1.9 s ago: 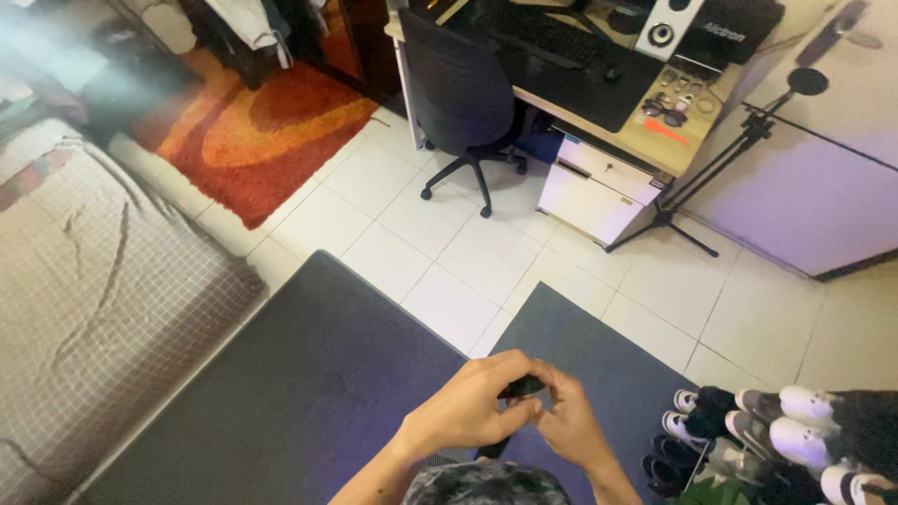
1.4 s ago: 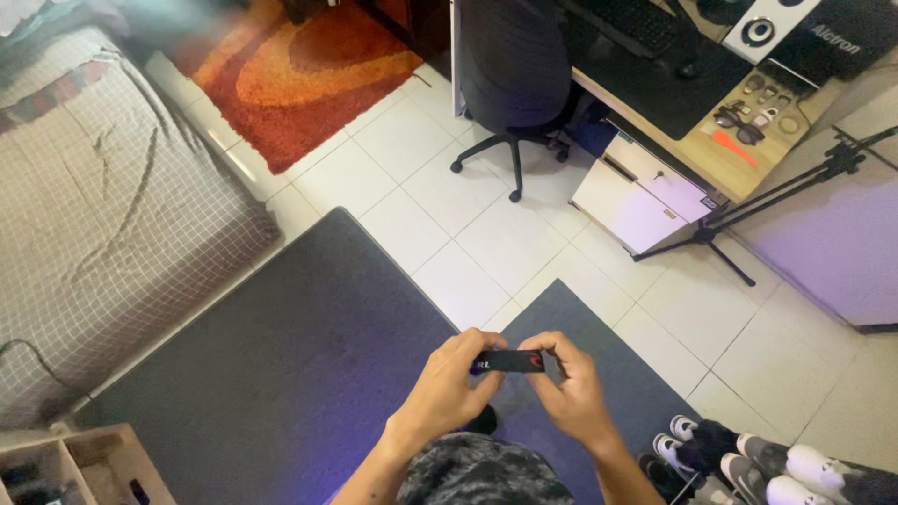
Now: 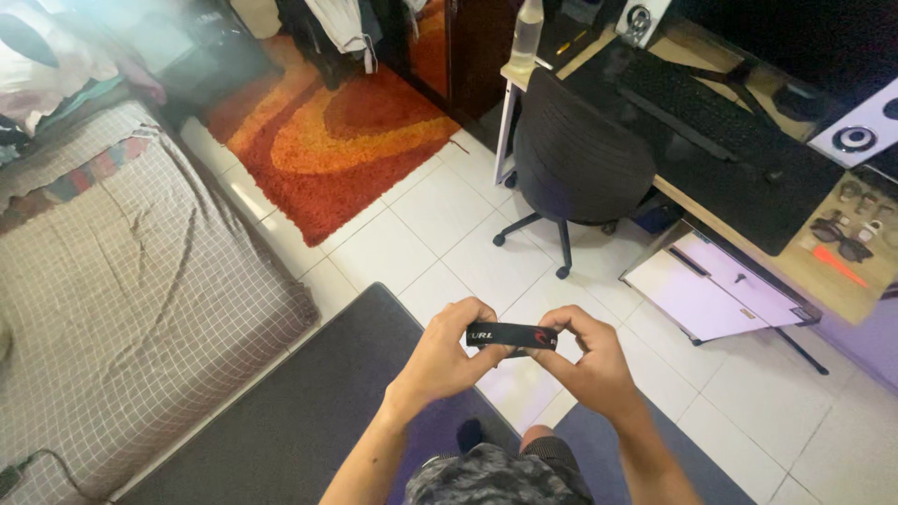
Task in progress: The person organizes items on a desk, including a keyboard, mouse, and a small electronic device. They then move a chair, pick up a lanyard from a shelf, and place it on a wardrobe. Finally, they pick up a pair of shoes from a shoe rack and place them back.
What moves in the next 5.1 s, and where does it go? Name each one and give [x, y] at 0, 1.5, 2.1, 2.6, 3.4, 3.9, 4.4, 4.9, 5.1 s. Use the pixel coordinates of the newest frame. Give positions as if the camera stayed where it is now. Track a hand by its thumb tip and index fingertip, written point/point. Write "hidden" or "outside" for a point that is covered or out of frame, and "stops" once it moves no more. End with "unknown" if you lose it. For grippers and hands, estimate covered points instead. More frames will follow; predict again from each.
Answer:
black lanyard: [511, 337] [371, 40] outside outside outside outside outside outside outside
left hand: [510, 348]/[491, 330] [353, 38]/[341, 23] outside outside outside outside outside outside outside
right hand: [531, 352]/[538, 332] [391, 47]/[389, 33] outside outside outside outside outside outside outside

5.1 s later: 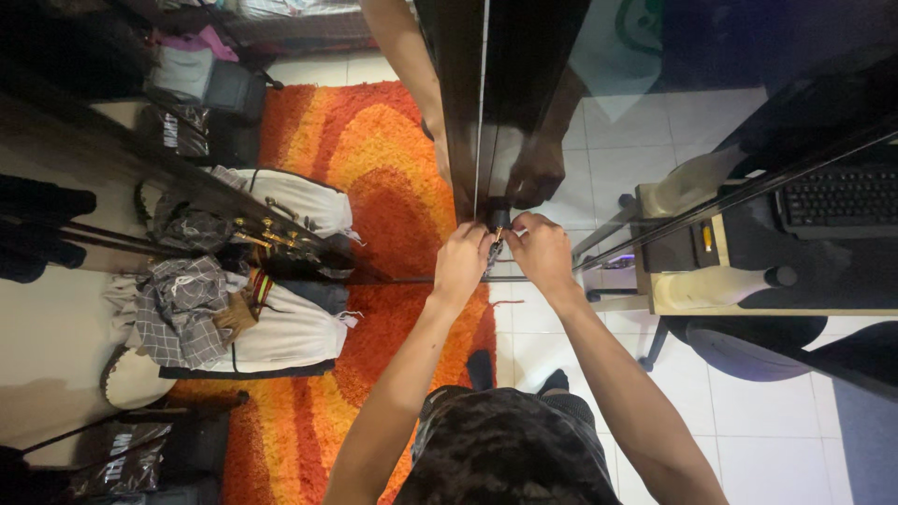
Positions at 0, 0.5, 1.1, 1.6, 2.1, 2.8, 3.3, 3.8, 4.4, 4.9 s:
left hand: [491, 236]/[486, 231] [486, 251]/[480, 243] [557, 363]/[559, 348] [672, 468]/[673, 449] outside outside outside outside outside outside
right hand: [505, 233]/[516, 231] [518, 250]/[528, 246] [584, 391]/[594, 384] outside outside outside outside outside outside outside

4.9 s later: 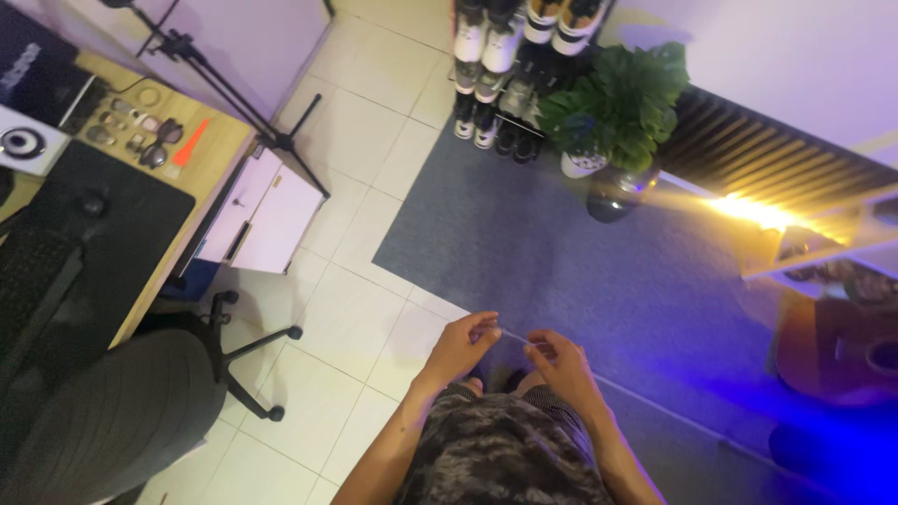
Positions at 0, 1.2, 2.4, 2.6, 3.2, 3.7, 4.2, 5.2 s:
left hand: [496, 333]/[494, 314] [486, 246]/[470, 240] [419, 64]/[415, 63] [396, 68]/[393, 69] [399, 69]/[396, 73] [409, 60]/[406, 64] [417, 48]/[415, 52] outside
right hand: [528, 348]/[531, 335] [512, 228]/[505, 220] [479, 76]/[485, 68] [484, 43]/[498, 22] [491, 4]/[503, 0] outside outside outside

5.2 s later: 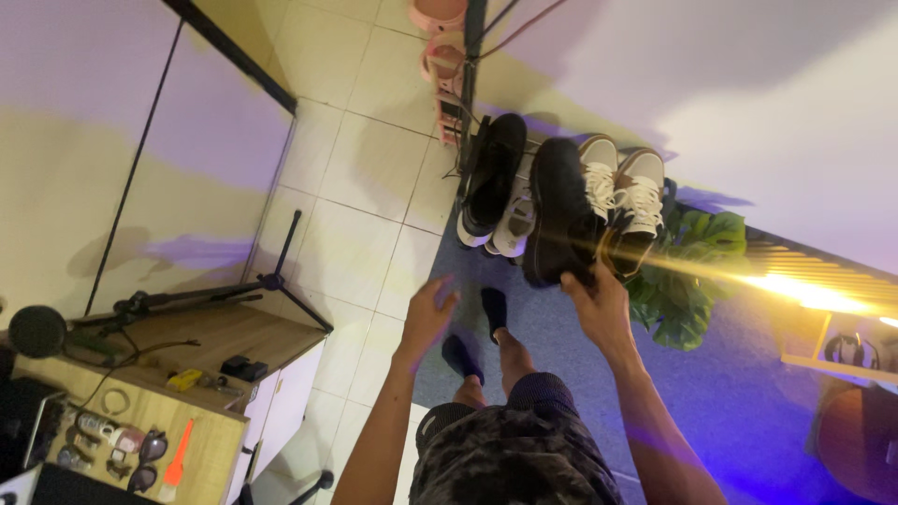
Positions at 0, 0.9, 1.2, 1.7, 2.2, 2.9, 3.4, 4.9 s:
black shoe: [557, 213] [541, 370] [535, 374] [534, 383] [540, 403] [573, 415] [563, 401] [535, 296]
black shoe: [492, 173] [493, 172] [500, 175] [481, 266] [469, 363] [501, 394] [500, 389] [510, 287]
left hand: [456, 294]/[449, 275] [482, 232]/[476, 221] [484, 238]/[477, 226] [460, 332]/[453, 321] [456, 406]/[449, 387] [492, 429]/[486, 407] [488, 422]/[487, 405] [497, 316]/[498, 311]
right hand: [567, 278]/[576, 276] [551, 421]/[560, 416] [546, 426]/[553, 423] [542, 427]/[550, 419] [547, 443]/[556, 435] [579, 452]/[590, 444] [563, 437]/[574, 433] [525, 325]/[533, 327]

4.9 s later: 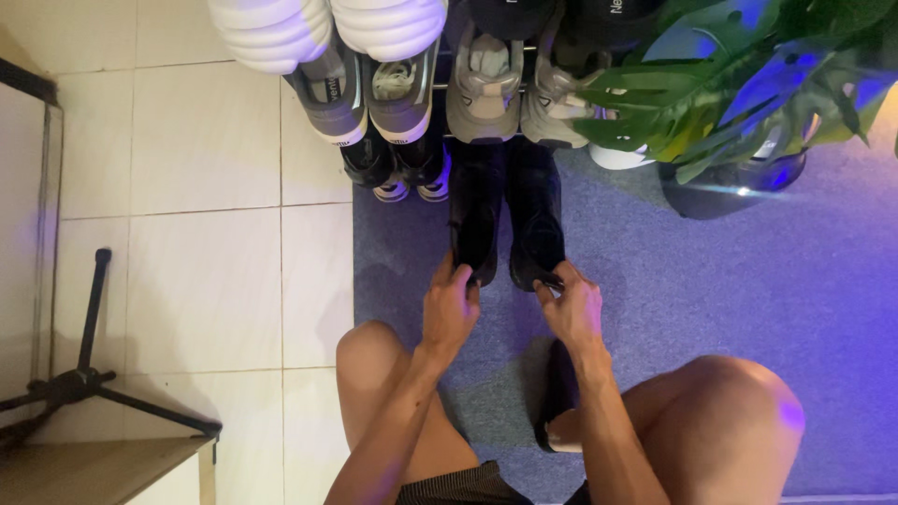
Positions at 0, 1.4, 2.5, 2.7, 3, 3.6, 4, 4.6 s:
black shoe: [535, 216] [517, 170] [513, 169] [515, 168] [518, 168] stops
black shoe: [476, 213] [469, 155] [471, 153] [474, 153] [481, 156] [478, 155] [479, 156] [480, 171]
left hand: [473, 283]/[470, 272] [482, 173]/[480, 147] [485, 171]/[482, 132] [487, 166]/[481, 137] [491, 163]/[482, 140] [489, 163]/[480, 133] [489, 163]/[473, 130] [495, 210]/[462, 166]
right hand: [537, 282]/[555, 280] [528, 162]/[537, 148] [521, 157]/[535, 151] [523, 157]/[535, 150] [526, 159]/[539, 146] [527, 159]/[538, 143] [528, 159]/[537, 136] [531, 207]/[573, 157]

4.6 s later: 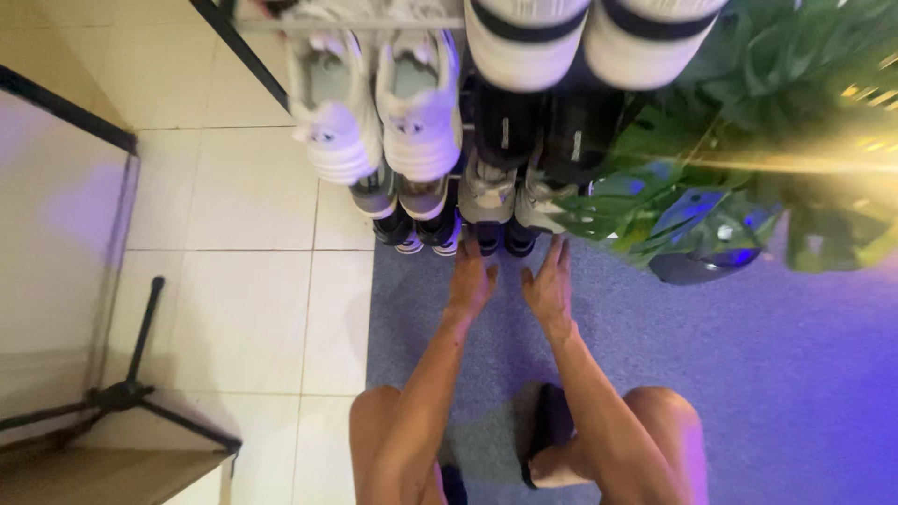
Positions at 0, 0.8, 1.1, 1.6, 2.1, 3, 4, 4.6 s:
pair of white and tan sneakers: [589, 36] [589, 36] [589, 36] [589, 36] [589, 36] [530, 3] [511, 87] [402, 81]
left hand: [496, 269]/[470, 232] outside/[439, 493] outside outside [566, 436]/[520, 400] outside outside outside
right hand: [525, 270]/[560, 233] outside/[636, 498] outside outside [840, 340]/[827, 318] [679, 41]/[643, 67] [692, 45]/[651, 85] [707, 58]/[667, 100]

